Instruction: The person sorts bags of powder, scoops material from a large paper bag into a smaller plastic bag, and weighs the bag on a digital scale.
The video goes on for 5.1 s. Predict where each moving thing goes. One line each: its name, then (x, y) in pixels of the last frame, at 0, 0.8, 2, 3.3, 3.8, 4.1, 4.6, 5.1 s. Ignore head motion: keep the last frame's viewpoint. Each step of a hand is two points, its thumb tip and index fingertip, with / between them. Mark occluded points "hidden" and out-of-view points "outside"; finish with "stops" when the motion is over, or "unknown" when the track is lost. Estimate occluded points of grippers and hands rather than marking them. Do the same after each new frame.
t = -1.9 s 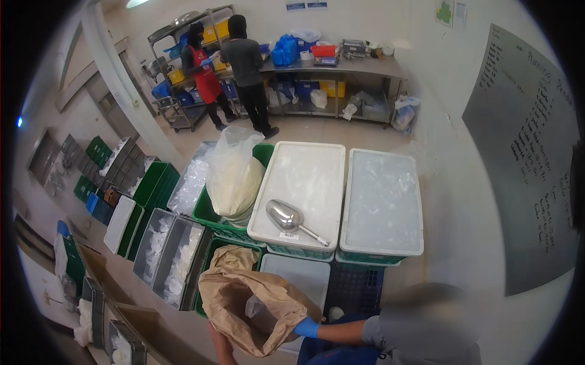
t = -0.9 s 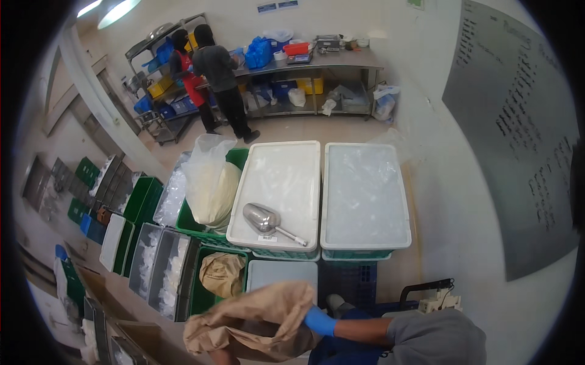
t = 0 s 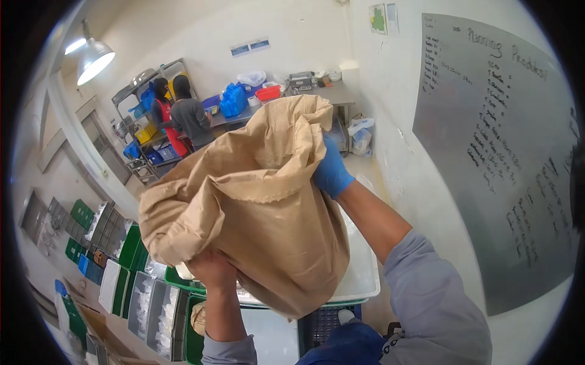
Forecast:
large brown paper bag: (256, 205) (295, 208) (296, 216) (296, 216) (296, 216) (296, 216) hidden hidden
used clear plastic bag: (318, 228) (318, 228) (346, 192) (347, 115) (346, 165) (336, 144) (341, 122) (359, 121)
left hand: (208, 241)/(202, 223) (267, 257)/(267, 246) (366, 279)/(345, 290) (371, 205)/(364, 204) (343, 164)/(340, 163) (329, 145)/(329, 144) (332, 125)/(333, 128) (351, 121)/(352, 125)
right hand: (299, 139)/(294, 131) (355, 226)/(360, 221) (349, 205)/(355, 203) (364, 138)/(366, 140) (356, 167)/(354, 171) (353, 134)/(351, 136) (340, 123)/(340, 125) (362, 125)/(362, 125)

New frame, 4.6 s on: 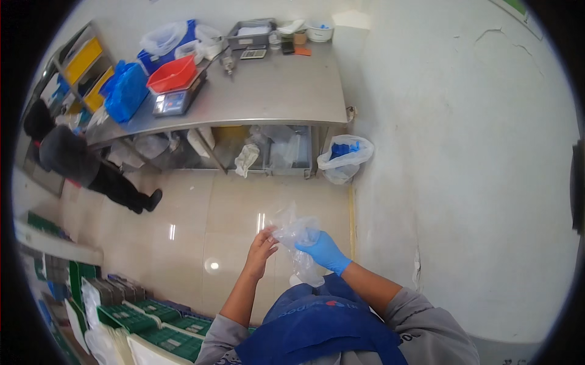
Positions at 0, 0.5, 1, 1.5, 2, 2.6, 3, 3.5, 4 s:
used clear plastic bag: (297, 239) (350, 188) (341, 154) hidden hidden hidden hidden hidden hidden
left hand: (273, 239)/(278, 231) (330, 188)/(331, 188) (328, 178)/(325, 180) (346, 158)/(340, 147) (313, 183)/(307, 183) (250, 274)/(245, 281) (242, 282)/(243, 287) (215, 182)/(208, 178) (206, 144)/(205, 146)
right hand: (293, 248)/(295, 236) (353, 191)/(353, 186) (340, 160)/(343, 158) (332, 148)/(334, 147) (348, 138)/(348, 143) (324, 246)/(331, 244) (321, 240)/(322, 245) (291, 179)/(296, 181) (313, 211)/(315, 221)

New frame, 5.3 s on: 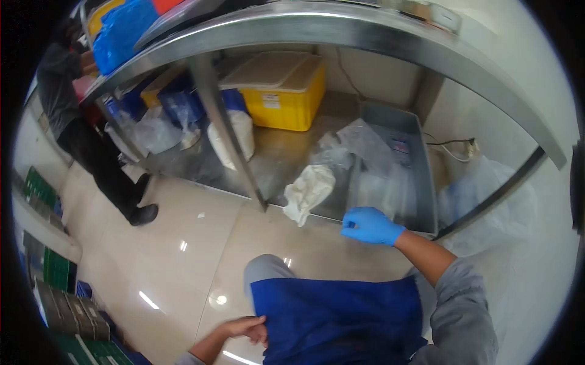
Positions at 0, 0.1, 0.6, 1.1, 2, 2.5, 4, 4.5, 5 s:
crumpled clear plastic bag: (331, 153) (331, 153) (331, 153) (341, 150) (326, 141) (319, 140) (311, 143) stops
stack of clear plastic bags: (382, 192) (382, 192) (382, 192) (382, 192) (382, 192) (382, 192) (384, 200) (380, 192) (440, 185)
left hand: (263, 314)/(261, 335) (253, 300)/(251, 306) (239, 93)/(226, 99) (242, 97)/(227, 101) (242, 99)/(225, 102) (237, 101)/(220, 103) (231, 105)/(218, 110) (236, 104)/(220, 106) (233, 105)/(217, 106)
right hand: (351, 230)/(357, 227) (383, 231)/(388, 228) (390, 225)/(397, 230) (340, 161)/(341, 155) (375, 149)/(368, 133) (364, 160)/(363, 149) (395, 204)/(403, 202) (384, 198)/(382, 199) (442, 188)/(436, 183)

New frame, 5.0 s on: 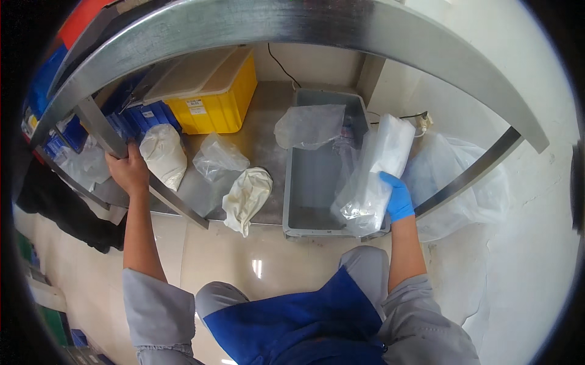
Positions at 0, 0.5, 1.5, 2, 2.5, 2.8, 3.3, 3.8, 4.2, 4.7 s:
stack of clear plastic bags: (377, 175) (391, 189) hidden hidden hidden hidden hidden hidden hidden hidden
right hand: (381, 176)/(373, 170) (395, 189)/(393, 180) unknown

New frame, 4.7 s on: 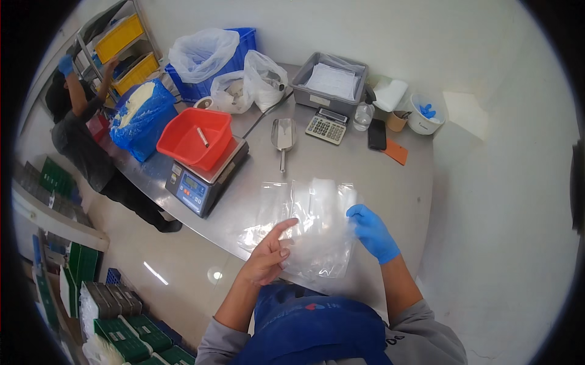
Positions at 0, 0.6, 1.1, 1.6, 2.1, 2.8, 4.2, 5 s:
clear plastic bag: (324, 235) (349, 152) (349, 141) stops
clear plastic bag: hidden hidden (354, 193) (320, 217) (335, 234) (328, 241) (330, 239) (306, 210)
left hand: (294, 256)/(296, 225) (294, 234)/(289, 223) (303, 233)/(300, 224) (316, 238)/(315, 237) (266, 223)/(266, 210) (320, 227)/(318, 228) (297, 243)/(298, 245) (271, 217)/(258, 197)
right hand: (353, 226)/(351, 218) (360, 191)/(367, 185) (363, 195)/(359, 196) (324, 222)/(330, 225) (381, 209)/(383, 214) (345, 233)/(352, 233) (353, 232)/(351, 229) (351, 205)/(355, 204)

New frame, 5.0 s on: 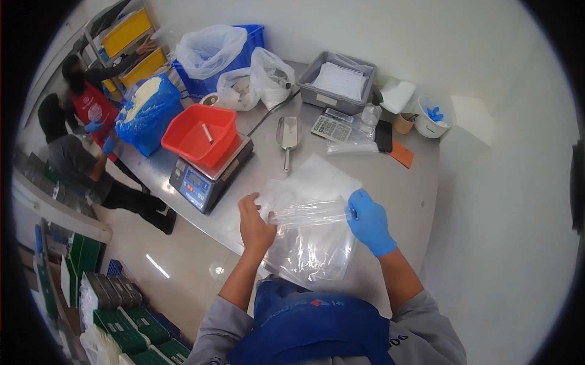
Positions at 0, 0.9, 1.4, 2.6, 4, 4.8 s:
clear plastic bag: (309, 210) (313, 168) (306, 161) stops
clear plastic bag: hidden hidden (257, 186) (271, 236) (290, 231) (295, 259)
left hand: (273, 217)/(261, 197) (315, 226)/(299, 206) (266, 210)/(264, 206) (252, 253)/(250, 257) (284, 247)/(278, 251) (252, 265)/(259, 264)
right hand: (353, 207)/(358, 206) (326, 204)/(327, 199) (312, 210)/(309, 190) (373, 165)/(381, 160) (313, 217)/(315, 214) (307, 222)/(312, 236)

